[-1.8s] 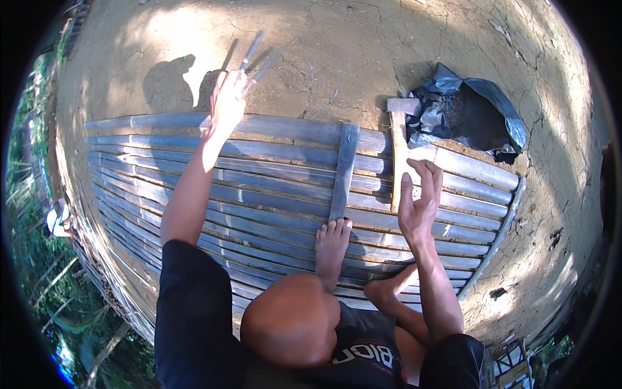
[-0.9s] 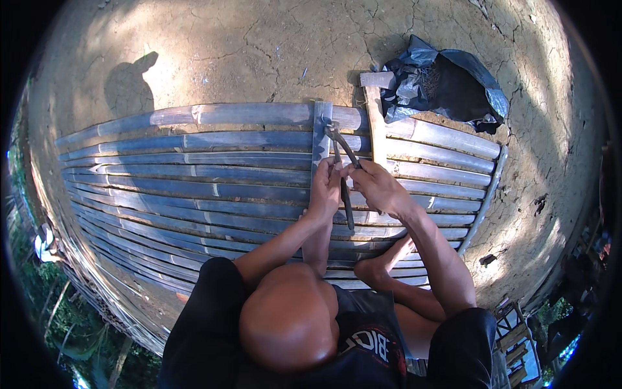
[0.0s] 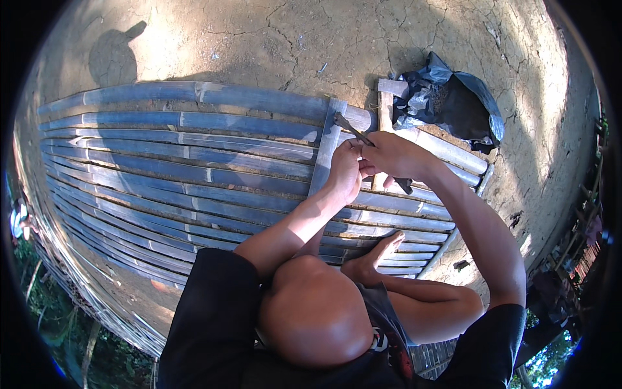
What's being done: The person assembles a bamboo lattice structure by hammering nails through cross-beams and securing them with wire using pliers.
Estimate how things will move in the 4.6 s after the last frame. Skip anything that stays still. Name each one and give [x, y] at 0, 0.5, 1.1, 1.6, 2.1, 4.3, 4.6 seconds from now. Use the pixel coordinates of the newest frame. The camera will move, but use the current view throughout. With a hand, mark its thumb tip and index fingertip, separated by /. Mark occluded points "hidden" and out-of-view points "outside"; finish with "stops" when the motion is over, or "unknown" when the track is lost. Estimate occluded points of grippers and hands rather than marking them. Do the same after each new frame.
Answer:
metal pincer pliers: [365, 142] [376, 138] [386, 133] [354, 153] [340, 151] [374, 142] [342, 158]
left hand: [360, 145]/[367, 144] [356, 125]/[365, 123] [338, 145]/[342, 141] [342, 153]/[343, 160] [334, 146]/[333, 155] [322, 147]/[323, 145] [335, 144]/[338, 150]
right hand: [362, 148]/[369, 161] [345, 143]/[347, 141] [398, 149]/[406, 148] [359, 164]/[346, 167] [345, 156]/[339, 168] [379, 151]/[393, 158] [335, 160]/[335, 170]

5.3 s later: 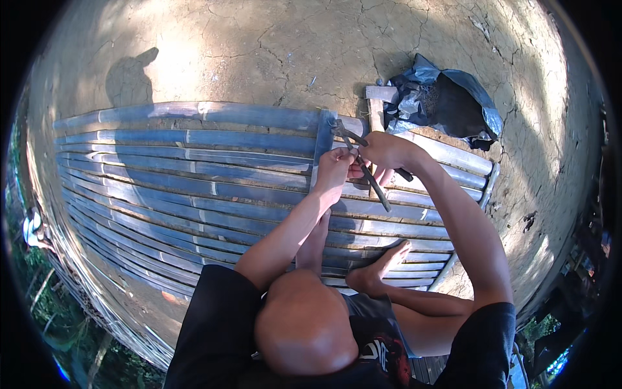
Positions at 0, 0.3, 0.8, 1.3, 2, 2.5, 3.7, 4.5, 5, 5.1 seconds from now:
metal pincer pliers: [362, 156] [371, 149] [365, 148] [364, 147] [345, 169] [363, 143] [358, 153] [372, 136] stops
left hand: [355, 153]/[358, 158] [361, 143]/[363, 143] [361, 146]/[366, 150] [356, 143]/[360, 149] [342, 166]/[343, 173] [354, 137]/[360, 144] [357, 153]/[362, 159] [364, 137]/[371, 137] [357, 138]/[365, 136] [357, 135]/[364, 135]
right hand: [361, 155]/[367, 164] [362, 151]/[380, 157] [367, 155]/[376, 155] [368, 137]/[375, 151] [344, 172]/[339, 197] [363, 132]/[373, 153] [365, 172]/[364, 174] [384, 135]/[387, 146] [379, 138]/[384, 150] [379, 135]/[388, 145]

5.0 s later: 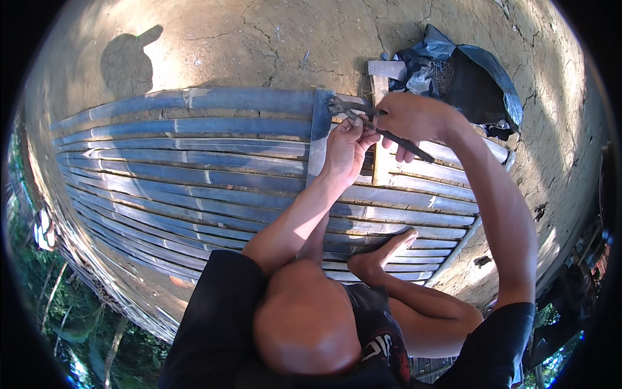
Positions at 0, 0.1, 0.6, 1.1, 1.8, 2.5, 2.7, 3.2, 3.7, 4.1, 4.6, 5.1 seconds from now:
metal pincer pliers: [371, 121] [373, 117] [361, 131] [355, 144] [367, 138] [358, 141] [347, 152] [355, 175] [405, 202] [437, 198] stops
left hand: [357, 119]/[366, 118] [357, 116]/[365, 116] [358, 130]/[366, 135] [321, 138]/[317, 137] [321, 135]/[317, 137] [322, 139]/[317, 140] [323, 139]/[318, 139] [325, 138]/[332, 139] [297, 78]/[303, 73] [300, 116]/[290, 105] [326, 159]/[307, 140] [298, 160]/[288, 141]
right hand: [381, 122]/[387, 134] [382, 119]/[392, 130] [374, 151]/[381, 145] [360, 162]/[366, 159] [373, 152]/[372, 138] [361, 157]/[369, 161] [346, 165]/[351, 167] [356, 192]/[358, 181] [410, 219]/[409, 199] [438, 217]/[445, 198] [443, 212]/[447, 198] [443, 112]/[440, 107]

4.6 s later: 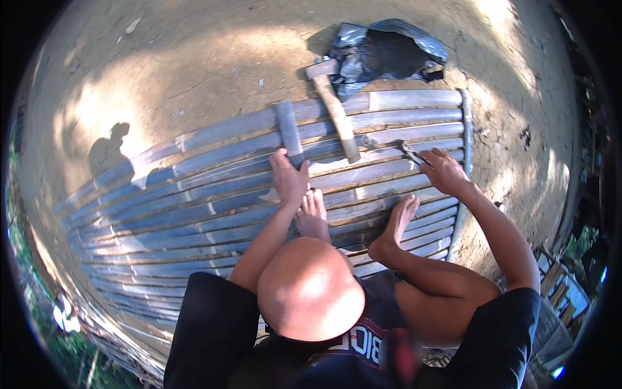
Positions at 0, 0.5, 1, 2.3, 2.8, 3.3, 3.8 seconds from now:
small metal nail: hidden hidden hidden [319, 143] [280, 114] [281, 112] [285, 111]
left hand: [306, 163]/[285, 151] [283, 171]/[270, 158] [270, 192]/[260, 184] [319, 150]/[317, 140] [278, 115]/[280, 115] [280, 112]/[279, 111] [283, 113]/[281, 109]
right hand: [424, 167]/[422, 155] [381, 83]/[378, 81] [354, 56]/[355, 52] [320, 137]/[327, 147] [425, 158]/[435, 148] [422, 169]/[428, 155] [358, 138]/[359, 116]

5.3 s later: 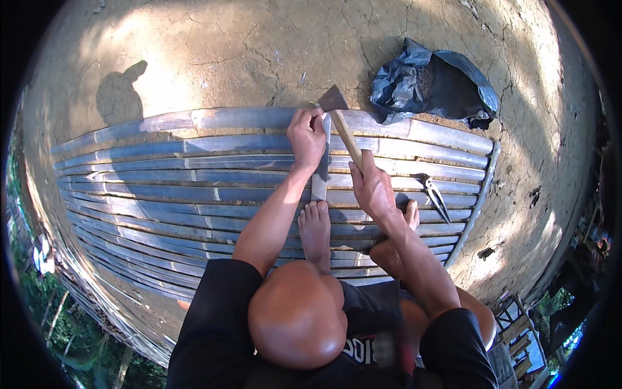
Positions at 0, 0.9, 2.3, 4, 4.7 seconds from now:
wooden-handled hammer: [345, 130] [379, 149] [364, 114] [367, 101] [360, 87]
left hand: [319, 116]/[319, 113] [302, 118]/[297, 102] [289, 126]/[289, 104] stops
right hand: [354, 165]/[361, 152] [377, 177]/[385, 168] [373, 140]/[377, 121] [384, 111]/[371, 90] [379, 101]/[365, 81]

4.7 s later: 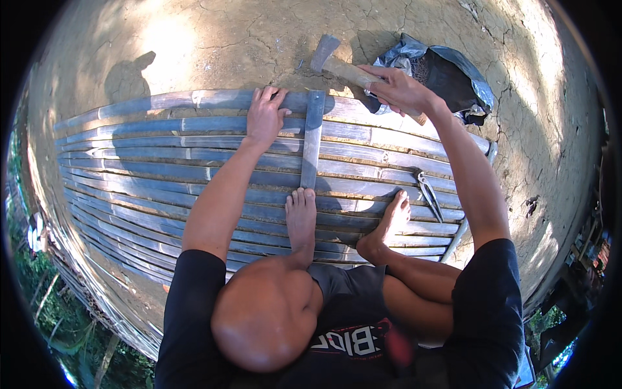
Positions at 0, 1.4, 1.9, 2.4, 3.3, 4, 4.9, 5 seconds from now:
wooden-handled hammer: [352, 73] [342, 71] [352, 86] [354, 90] [348, 91] [350, 119] [379, 116] [380, 126]
right hand: [370, 88]/[358, 71] [366, 79]/[354, 62] [371, 92]/[361, 75] [372, 98]/[363, 80] [367, 105]/[358, 88] [358, 147]/[366, 134] [364, 143]/[373, 127] [361, 146]/[369, 129]

